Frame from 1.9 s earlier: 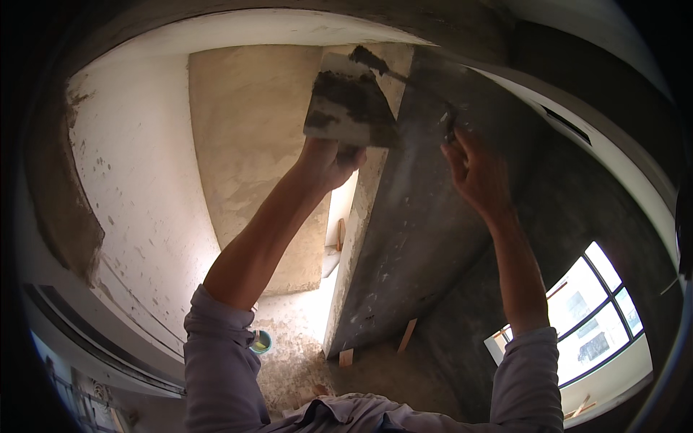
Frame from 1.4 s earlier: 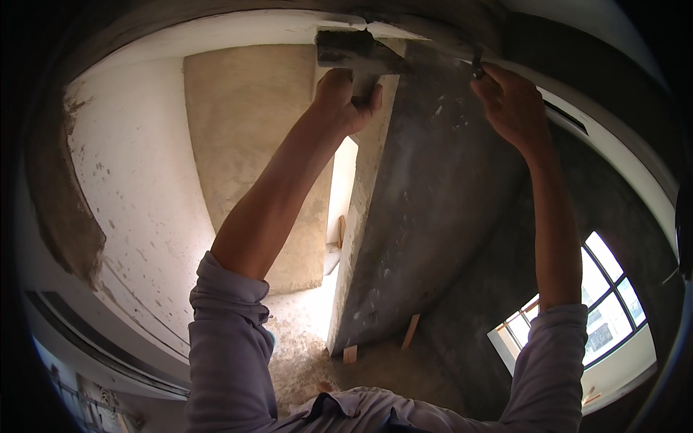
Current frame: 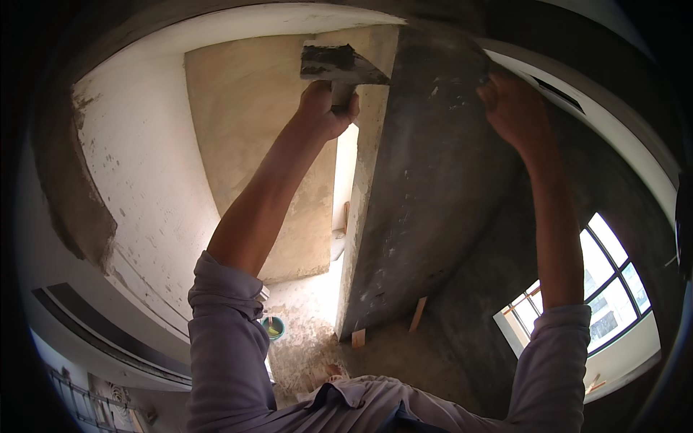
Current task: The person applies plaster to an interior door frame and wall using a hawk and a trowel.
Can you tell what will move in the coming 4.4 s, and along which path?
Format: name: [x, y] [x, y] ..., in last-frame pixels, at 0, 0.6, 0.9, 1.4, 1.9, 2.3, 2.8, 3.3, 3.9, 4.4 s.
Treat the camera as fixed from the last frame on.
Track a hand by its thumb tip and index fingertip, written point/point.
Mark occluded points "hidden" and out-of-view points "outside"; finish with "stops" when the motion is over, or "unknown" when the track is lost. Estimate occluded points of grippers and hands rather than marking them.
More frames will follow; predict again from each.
plastering hawk board: [338, 67] [346, 69] [358, 79] [357, 97] [321, 98] [304, 94] [308, 37] [326, 43] [320, 58] [326, 77]
pointed steel trowel: [460, 45] [488, 52] [485, 59] [543, 109] [395, 133] [363, 89] [379, 6] [428, 41] [432, 25] [378, 7]
left hand: [335, 77]/[343, 78] [344, 77]/[354, 79] [352, 82]/[364, 84] [350, 97]/[362, 100] [319, 100]/[331, 100] [298, 96]/[311, 93] [302, 47]/[313, 45] [318, 51]/[327, 50] [313, 66]/[326, 65] [318, 81]/[327, 84]
right hand: [481, 89]/[486, 75] [511, 92]/[518, 86] [501, 97]/[507, 85] [552, 151]/[560, 137] [436, 180]/[438, 157] [398, 133]/[400, 115] [417, 49]/[424, 34] [459, 89]/[465, 73] [460, 68]/[464, 50] [407, 41]/[413, 35]

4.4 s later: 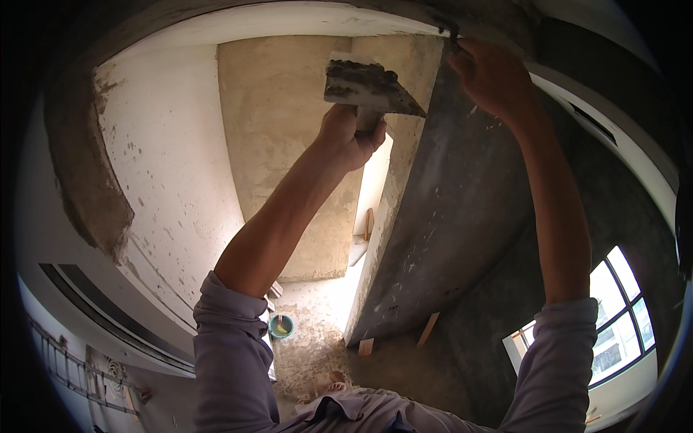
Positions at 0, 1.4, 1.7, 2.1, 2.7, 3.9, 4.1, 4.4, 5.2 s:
plastering hawk board: [366, 87] [329, 126] [311, 117] [304, 58] [318, 59] [327, 91] [343, 92] [348, 106] [318, 90]
pointed steel trowel: [428, 17] [413, 154] [394, 92] [389, 9] [389, 23] [440, 17] [485, 48] [470, 80] [401, 68]
left hand: [357, 89]/[366, 93] [321, 130]/[336, 129] [304, 118]/[317, 116] [296, 65]/[308, 62] [308, 68]/[323, 65] [321, 94]/[333, 95] [337, 94]/[348, 96] [341, 105]/[348, 106] [314, 93]/[321, 91]
right hand: [456, 58]/[462, 52] [451, 217]/[457, 193] [430, 151]/[435, 128] [425, 63]/[430, 45] [429, 76]/[434, 59] [471, 63]/[475, 58] [510, 89]/[515, 79] [497, 147]/[504, 129] [435, 128]/[441, 108]

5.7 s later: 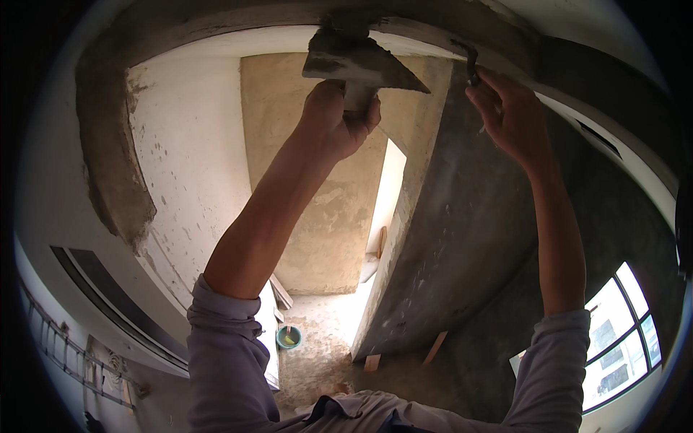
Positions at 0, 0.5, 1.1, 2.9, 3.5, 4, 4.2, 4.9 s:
plastering hawk board: [357, 63] [364, 79] [354, 85] [258, 237] [270, 252] [287, 180] [288, 139] [335, 61]
pointed steel trowel: [439, 38] [449, 57] [483, 52] [516, 235] [366, 262] [340, 174] [354, 112] [408, 39]
left hand: [345, 76]/[362, 72] [347, 94]/[360, 89] [344, 99]/[355, 95] [268, 218]/[293, 225] [257, 259]/[276, 251] [278, 186]/[292, 175] [277, 146]/[291, 137] [324, 73]/[333, 66]
right hand: [472, 92]/[479, 70] [480, 119]/[489, 100] [514, 103]/[519, 89] [510, 263]/[515, 243] [400, 309]/[406, 289] [374, 213]/[376, 193] [385, 158]/[390, 141] [438, 86]/[448, 70]

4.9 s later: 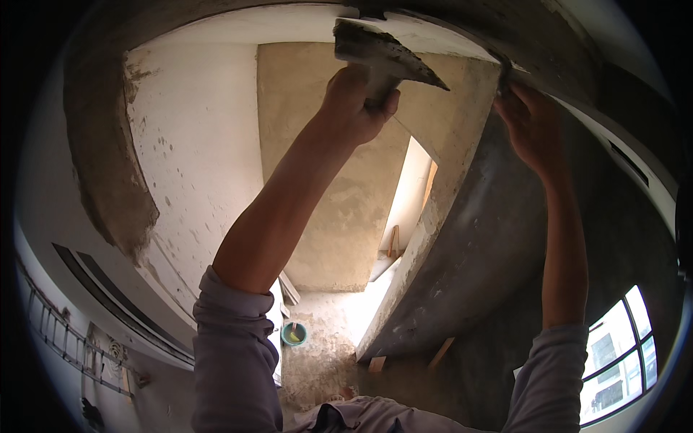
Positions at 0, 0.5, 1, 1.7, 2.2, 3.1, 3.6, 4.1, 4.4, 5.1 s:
plastering hawk board: [381, 54] [372, 70] [388, 74] [372, 87] [374, 109] [328, 130] [372, 145] [390, 161] [385, 170] [298, 168]
pointed steel trowel: [471, 39] [416, 22] [500, 59] [510, 62] [485, 42] [460, 35] [568, 106] [559, 91] [608, 138] [469, 29]
left hand: [368, 67]/[378, 59] [355, 86]/[367, 78] [369, 80]/[379, 75] [356, 99]/[368, 97] [365, 119]/[375, 111] [323, 137]/[334, 134] [362, 149]/[372, 153] [384, 167]/[394, 168] [376, 173]/[383, 172] [289, 170]/[304, 169]
right hand: [501, 101]/[511, 83] [442, 79]/[450, 66] [518, 115]/[523, 98] [528, 113]/[537, 99] [494, 84]/[499, 71] [466, 73]/[477, 70] [578, 154]/[587, 141] [579, 141]/[587, 127] [615, 207]/[625, 192] [505, 83]/[509, 64]

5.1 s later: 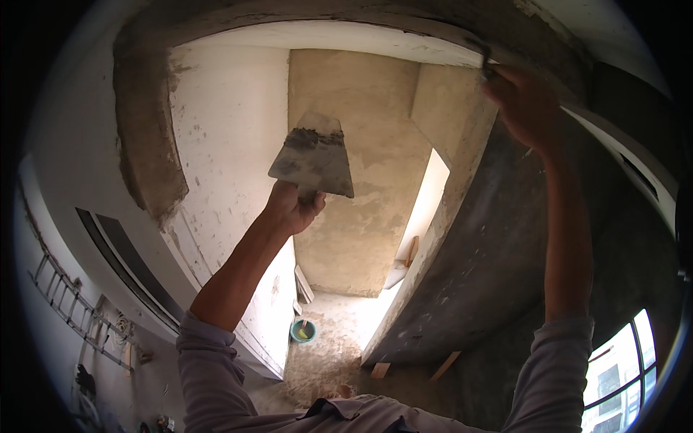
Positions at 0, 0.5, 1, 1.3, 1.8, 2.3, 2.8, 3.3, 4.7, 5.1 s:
plastering hawk board: [313, 158] [286, 194] [265, 253] [245, 272] [266, 282] [298, 246] [304, 219] [297, 126] [320, 74] [346, 84]
pointed steel trowel: [457, 39] [459, 63] [595, 154] [514, 300] [433, 289] [337, 279] [337, 226] [362, 72] [418, 20] [482, 61]
left hand: [305, 158]/[319, 160] [272, 198]/[291, 195] [239, 256]/[263, 249] [215, 285]/[241, 281] [247, 295]/[264, 286] [277, 261]/[286, 266] [286, 246]/[301, 241] [285, 142]/[296, 133] [314, 87]/[327, 77] [334, 97]/[347, 89]
right hand: [489, 85]/[497, 69] [499, 121]/[507, 109] [598, 209]/[608, 190] [509, 316]/[515, 311] [430, 339]/[432, 336] [363, 319]/[367, 301] [364, 255]/[365, 237] [400, 127]/[407, 108] [464, 70]/[471, 53] [515, 127]/[526, 108]

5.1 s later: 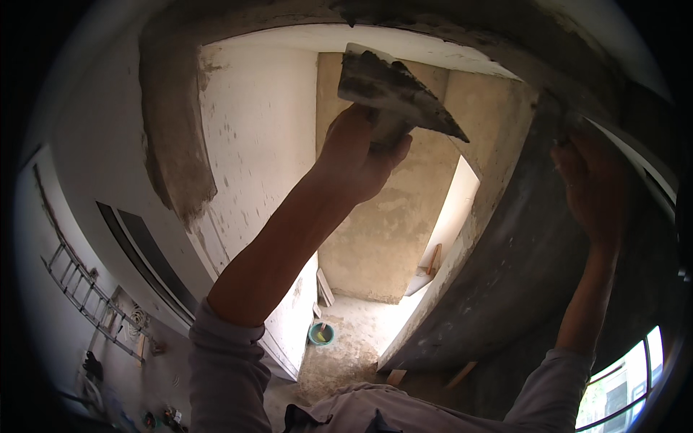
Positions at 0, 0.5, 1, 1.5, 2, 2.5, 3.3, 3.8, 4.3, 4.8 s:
plastering hawk board: [394, 93] [384, 109] [432, 125] [412, 132] [436, 126] [467, 149] [386, 162] [353, 157] [352, 84] [367, 95]
pointed steel trowel: [525, 78] [458, 27] [600, 99] [407, 33] [564, 88] [582, 106] [420, 225] [426, 90] [405, 28] [435, 55]
left hand: [382, 105]/[395, 98] [369, 119]/[383, 110] [418, 129]/[429, 125] [399, 141]/[412, 135] [425, 131]/[437, 129] [457, 153]/[466, 156] [366, 186]/[382, 179] [320, 175]/[330, 168] [346, 94]/[353, 88] [361, 106]/[367, 99]
right hand: [555, 146]/[565, 127] [486, 77]/[488, 52] [607, 156]/[616, 143] [455, 83]/[470, 78] [589, 136]/[598, 125] [605, 161]/[613, 142] [445, 262]/[453, 241] [440, 136]/[445, 121] [445, 74]/[449, 64] [470, 109]/[480, 98]

